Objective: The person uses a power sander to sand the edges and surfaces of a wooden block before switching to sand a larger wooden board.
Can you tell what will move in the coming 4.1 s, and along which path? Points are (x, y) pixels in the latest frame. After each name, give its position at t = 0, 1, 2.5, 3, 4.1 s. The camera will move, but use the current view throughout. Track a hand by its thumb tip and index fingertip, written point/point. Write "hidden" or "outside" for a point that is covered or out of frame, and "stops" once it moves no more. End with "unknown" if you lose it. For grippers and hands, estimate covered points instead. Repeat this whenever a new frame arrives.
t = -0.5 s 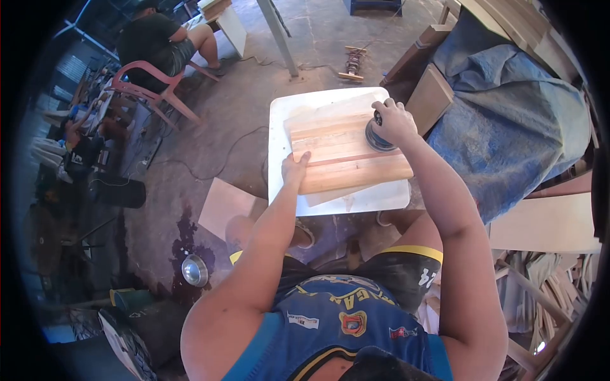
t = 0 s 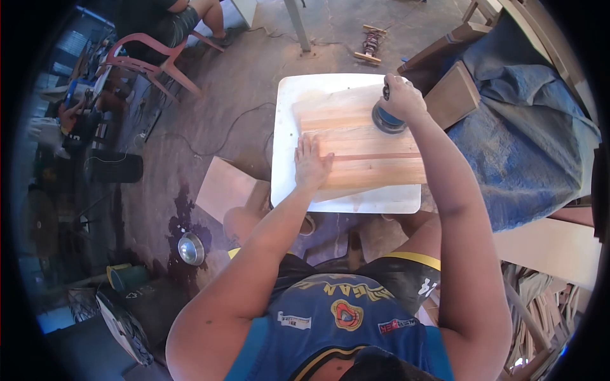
handheld power sander: (390, 113) (298, 104) (326, 114) (358, 106) (409, 106)
left hand: (331, 156)/(314, 137) (330, 156)/(298, 142) stops
right hand: (383, 99)/(388, 83) (289, 88)/(285, 82) (319, 104)/(316, 90) (353, 95)/(353, 81) (411, 92)/(413, 77)

